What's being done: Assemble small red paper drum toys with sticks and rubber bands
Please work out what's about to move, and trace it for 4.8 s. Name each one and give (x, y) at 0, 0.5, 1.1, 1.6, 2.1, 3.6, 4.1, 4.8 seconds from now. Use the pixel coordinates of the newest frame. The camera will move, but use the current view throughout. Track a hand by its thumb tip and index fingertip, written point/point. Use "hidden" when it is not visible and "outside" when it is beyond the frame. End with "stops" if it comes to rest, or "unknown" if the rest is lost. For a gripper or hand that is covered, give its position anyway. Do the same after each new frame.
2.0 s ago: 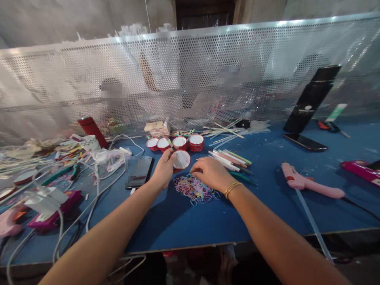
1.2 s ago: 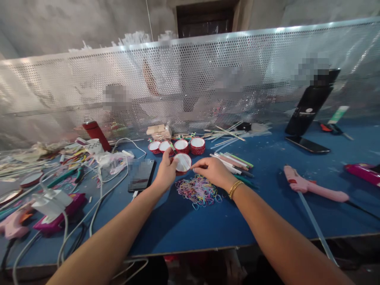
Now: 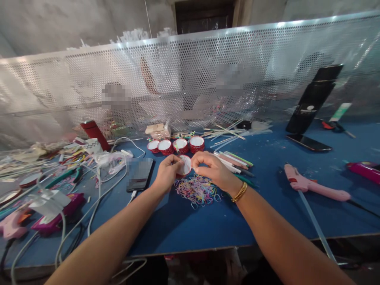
small rubber band: (189, 165) (198, 160) (192, 167) (190, 168) (185, 164) hidden hidden hidden
left hand: (187, 161)/(181, 165) (194, 165)/(189, 164) (186, 164)/(189, 151) (194, 166)/(188, 152) (185, 158)/(176, 146) (176, 152)/(181, 152) (182, 155)/(183, 157) (188, 159)/(187, 159)
right hand: (195, 169)/(197, 174) (195, 162)/(193, 141) (187, 185)/(192, 154) (187, 186)/(191, 160) (183, 183)/(186, 162) (191, 159)/(190, 161) (191, 161)/(190, 161) (194, 159)/(193, 159)

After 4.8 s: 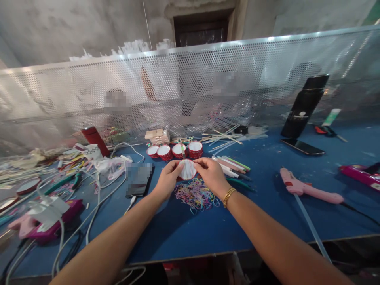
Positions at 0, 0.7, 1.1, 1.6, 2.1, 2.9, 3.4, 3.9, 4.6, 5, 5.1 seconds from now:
small red drum with white paper face: (186, 170) (183, 171) (182, 171) (177, 169) (181, 173) (184, 179) stops
thin pale wooden stick: hidden hidden hidden (204, 167) (203, 167) (190, 166) stops
left hand: (187, 164)/(186, 164) (185, 166)/(182, 165) (182, 165)/(180, 165) (177, 166)/(177, 160) (178, 172)/(179, 162) (179, 170)/(182, 164) (188, 171)/(190, 169) (189, 172)/(191, 172) (186, 173)/(186, 177) (184, 176)/(185, 178) (183, 176)/(185, 178)
right hand: (193, 164)/(192, 164) (189, 167)/(188, 167) (193, 162)/(191, 162) (215, 155)/(212, 155) (214, 169)/(212, 169) (200, 167)/(198, 167) (194, 169)/(193, 169) (190, 170)/(191, 172) (190, 171)/(193, 176) stops

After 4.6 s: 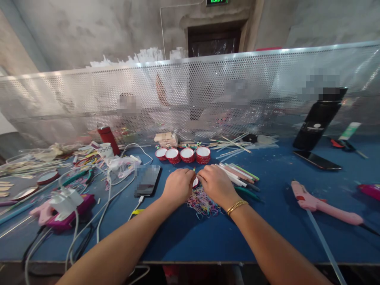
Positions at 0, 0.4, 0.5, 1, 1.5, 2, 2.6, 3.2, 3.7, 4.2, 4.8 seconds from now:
green-handled cutting pliers: (246, 193) (246, 193) (246, 193) (246, 193) (246, 193) (233, 197) (242, 186) (238, 183) (213, 194) stops
left hand: (195, 177)/(194, 181) (192, 179)/(193, 182) (191, 180)/(193, 182) (194, 173)/(194, 175) (191, 170)/(195, 171) (190, 171)/(192, 171) (192, 172)/(193, 172) (194, 171)/(197, 172) (193, 171)/(194, 171) (196, 172)/(196, 173) (197, 174)/(198, 175)
right hand: (199, 175)/(201, 181) (201, 176)/(201, 183) (201, 176)/(201, 183) (206, 166)/(205, 160) (228, 195)/(235, 192) (230, 195)/(239, 194) (254, 182)/(231, 181) (228, 192)/(234, 165) (218, 207)/(219, 178) (216, 209)/(216, 180) (216, 206)/(215, 181)

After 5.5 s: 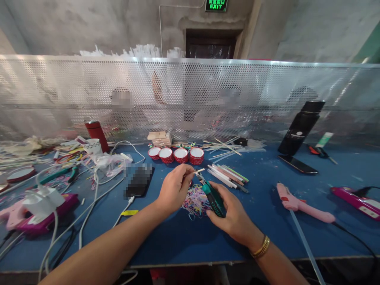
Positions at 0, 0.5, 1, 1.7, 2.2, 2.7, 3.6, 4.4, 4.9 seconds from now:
thin pale wooden stick: (198, 171) (198, 172) (198, 172) (198, 172) (198, 172) (199, 173) (199, 173) (205, 184) (207, 192)
green-handled cutting pliers: (212, 196) (212, 196) (211, 196) (213, 197) (212, 196) (213, 197) (213, 197) (229, 200) (235, 214)
left hand: (192, 175)/(193, 176) (193, 174)/(193, 177) (193, 174)/(196, 177) (194, 175)/(196, 177) (193, 175)/(195, 180) (194, 175)/(195, 180) (194, 174)/(192, 184) (202, 184)/(203, 189) (196, 190)/(199, 187)
right hand: (209, 209)/(208, 183) (210, 208)/(207, 183) (212, 209)/(208, 181) (212, 207)/(208, 183) (212, 208)/(209, 181) (212, 208)/(209, 182) (213, 207)/(209, 181) (226, 206)/(234, 190) (222, 185)/(215, 187)

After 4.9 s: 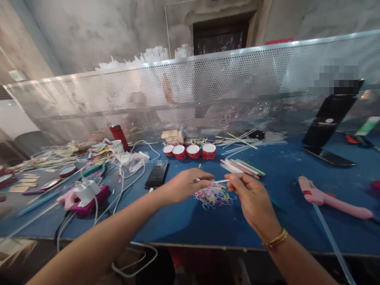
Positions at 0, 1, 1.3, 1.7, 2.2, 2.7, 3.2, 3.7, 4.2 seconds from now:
thin pale wooden stick: (218, 181) (228, 185) (230, 185) (230, 185) (230, 187) stops
left hand: (207, 180)/(211, 178) (167, 171)/(159, 154) (167, 171)/(161, 155) (169, 170)/(160, 155) (156, 182)/(151, 159) (156, 180)/(154, 160) (158, 158)/(150, 143) (155, 175)/(148, 154) (153, 158)/(145, 145)
right hand: (232, 175)/(226, 177) (240, 177)/(236, 180) (243, 177)/(237, 181) (244, 179)/(239, 181) (242, 180)/(238, 182) stops

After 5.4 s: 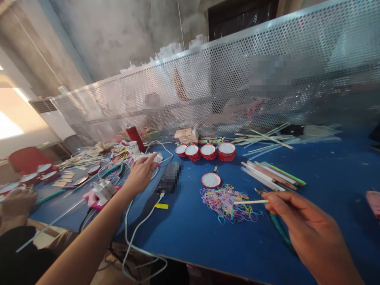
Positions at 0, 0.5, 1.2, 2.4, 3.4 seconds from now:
left hand: (155, 164)/(158, 153) (154, 185)/(163, 173) (157, 159)/(161, 145) (162, 170)/(168, 158) (155, 177)/(164, 167)

